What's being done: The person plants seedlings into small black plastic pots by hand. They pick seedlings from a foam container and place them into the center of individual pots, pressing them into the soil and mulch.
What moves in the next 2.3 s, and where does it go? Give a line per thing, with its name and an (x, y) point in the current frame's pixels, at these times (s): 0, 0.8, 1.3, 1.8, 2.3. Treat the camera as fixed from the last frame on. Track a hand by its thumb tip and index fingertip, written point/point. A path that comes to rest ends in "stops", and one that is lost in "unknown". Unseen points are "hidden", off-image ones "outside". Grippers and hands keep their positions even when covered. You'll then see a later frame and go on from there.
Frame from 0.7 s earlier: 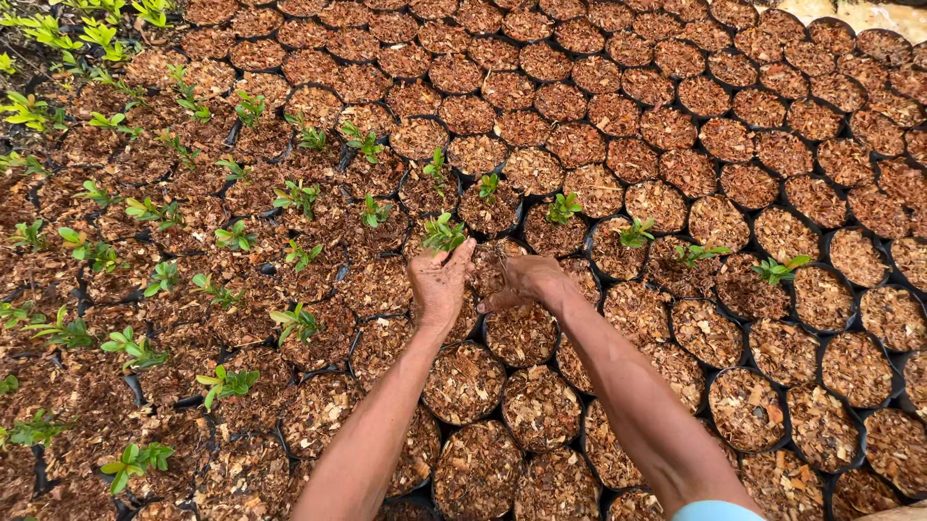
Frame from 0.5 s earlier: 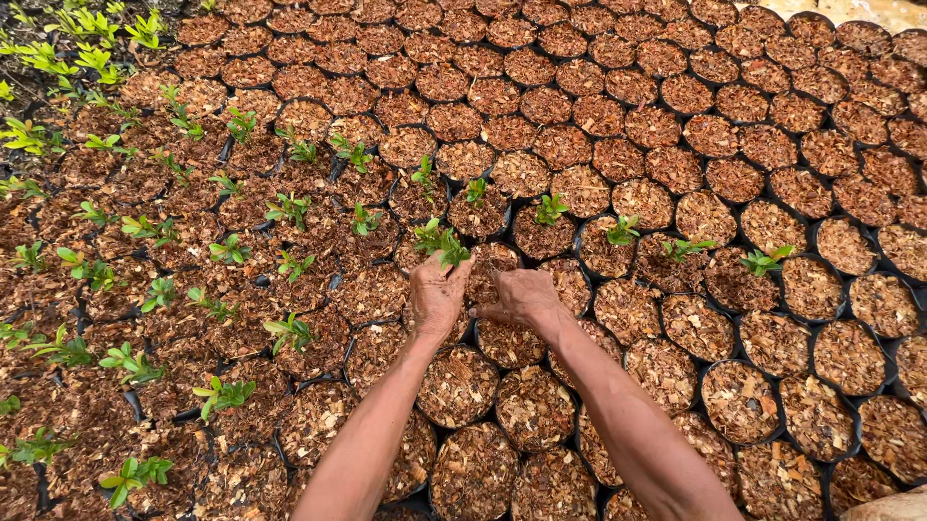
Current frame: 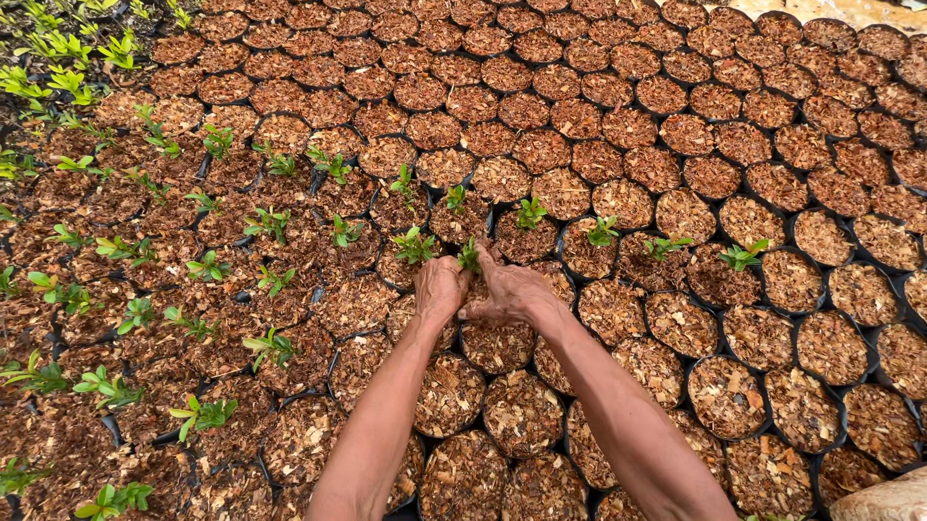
left hand: (472, 280)/(464, 289) (475, 275)/(472, 296) (523, 477)/(520, 466) outside outside/(622, 503)
right hand: (480, 295)/(496, 297) (483, 284)/(481, 250) (665, 472)/(639, 441) outside outside

